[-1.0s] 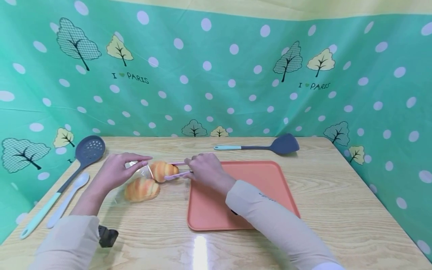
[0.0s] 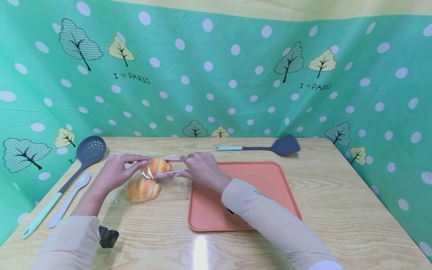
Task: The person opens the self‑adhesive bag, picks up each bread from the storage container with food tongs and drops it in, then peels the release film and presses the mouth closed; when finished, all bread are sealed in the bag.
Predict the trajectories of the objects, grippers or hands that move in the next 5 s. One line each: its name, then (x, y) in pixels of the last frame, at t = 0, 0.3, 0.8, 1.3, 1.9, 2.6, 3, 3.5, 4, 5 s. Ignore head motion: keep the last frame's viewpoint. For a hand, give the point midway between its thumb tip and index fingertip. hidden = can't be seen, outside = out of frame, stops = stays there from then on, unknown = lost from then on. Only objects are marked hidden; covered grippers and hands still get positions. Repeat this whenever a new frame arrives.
pink-tipped metal food tongs: (180, 166) (178, 165) (178, 165) (176, 166) (175, 165) (186, 165) (199, 164) (220, 158) (246, 154) (294, 162)
right hand: (176, 170) (174, 169) (176, 171) (174, 169) (172, 171) (182, 168) (193, 166) (212, 160) (239, 155) (290, 170)

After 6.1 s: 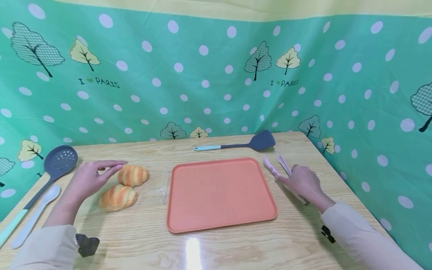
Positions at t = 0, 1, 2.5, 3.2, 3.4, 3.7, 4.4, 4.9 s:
left hand: (117, 166) (120, 167) (122, 165) (122, 166) (122, 166) (122, 166) (127, 172) (141, 162)
right hand: (283, 181) (283, 175) (187, 176) (153, 191) (150, 193) (146, 196) (145, 207) (146, 214)

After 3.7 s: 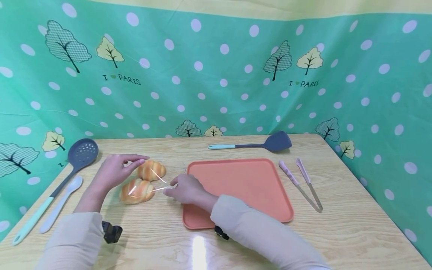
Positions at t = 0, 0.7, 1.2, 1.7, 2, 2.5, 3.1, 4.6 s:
clear self-adhesive plastic bag: (146, 183) (147, 184) (147, 184) (151, 183) (152, 183) (154, 182) (149, 182) (148, 158)
striped golden bread roll: (151, 171) (151, 171) (151, 171) (151, 171) (151, 171) (159, 173) (152, 172) (138, 157)
striped golden bread roll: (137, 192) (137, 192) (137, 192) (137, 192) (137, 192) (153, 188) (148, 189) (161, 169)
left hand: (141, 161) (145, 167) (158, 157) (168, 156) (170, 161) (170, 165) (162, 160) (125, 128)
right hand: (164, 191) (162, 201) (163, 208) (162, 210) (162, 211) (162, 212) (161, 204) (173, 158)

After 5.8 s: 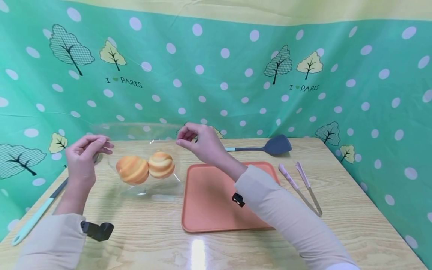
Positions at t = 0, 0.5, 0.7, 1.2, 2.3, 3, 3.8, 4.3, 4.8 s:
clear self-adhesive plastic bag: (144, 159) (150, 170) (151, 171) (152, 171) (150, 170) (152, 171) (152, 172) (152, 175) (155, 176)
striped golden bread roll: (133, 170) (139, 181) (139, 181) (140, 181) (138, 183) (141, 184) (144, 184) stops
striped golden bread roll: (161, 165) (164, 177) (165, 178) (166, 177) (165, 178) (166, 179) (169, 177) stops
left hand: (102, 139) (116, 147) (120, 148) (118, 148) (105, 154) (115, 147) (121, 146) (127, 147) (133, 148)
right hand: (173, 143) (174, 153) (175, 154) (178, 137) (177, 150) (182, 151) (160, 137) (126, 142) (126, 145)

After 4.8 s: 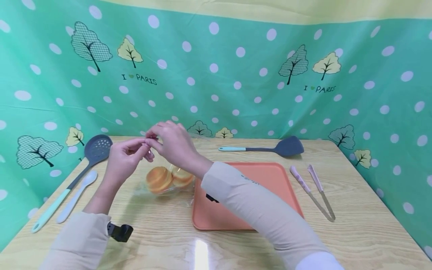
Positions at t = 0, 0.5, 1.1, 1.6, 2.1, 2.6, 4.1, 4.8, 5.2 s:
thin clear release film strip: hidden hidden hidden hidden hidden (166, 136) (183, 132) (198, 133) (204, 135)
left hand: (147, 143) (149, 142) (150, 143) (153, 145) (153, 146) (150, 145) (138, 140) (132, 140) (133, 139)
right hand: (141, 141) (145, 138) (148, 139) (152, 140) (154, 138) (164, 128) (199, 127) (217, 128) (229, 130)

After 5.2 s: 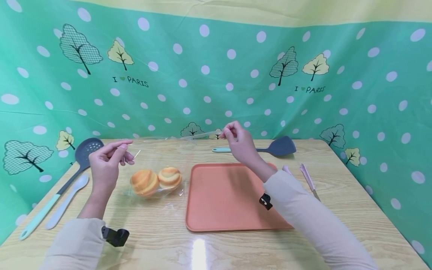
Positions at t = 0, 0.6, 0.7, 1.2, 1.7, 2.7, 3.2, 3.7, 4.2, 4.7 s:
thin clear release film strip: (196, 137) (210, 138) (212, 138) (222, 138) (231, 139) (249, 155) (241, 190) (224, 242) (208, 249) (207, 255)
left hand: (124, 142) (124, 142) (124, 142) (124, 142) (126, 141) (132, 139) stops
right hand: (221, 131) (237, 134) (240, 134) (252, 133) (265, 131) (255, 136) (240, 179) (219, 232) (203, 241) (204, 252)

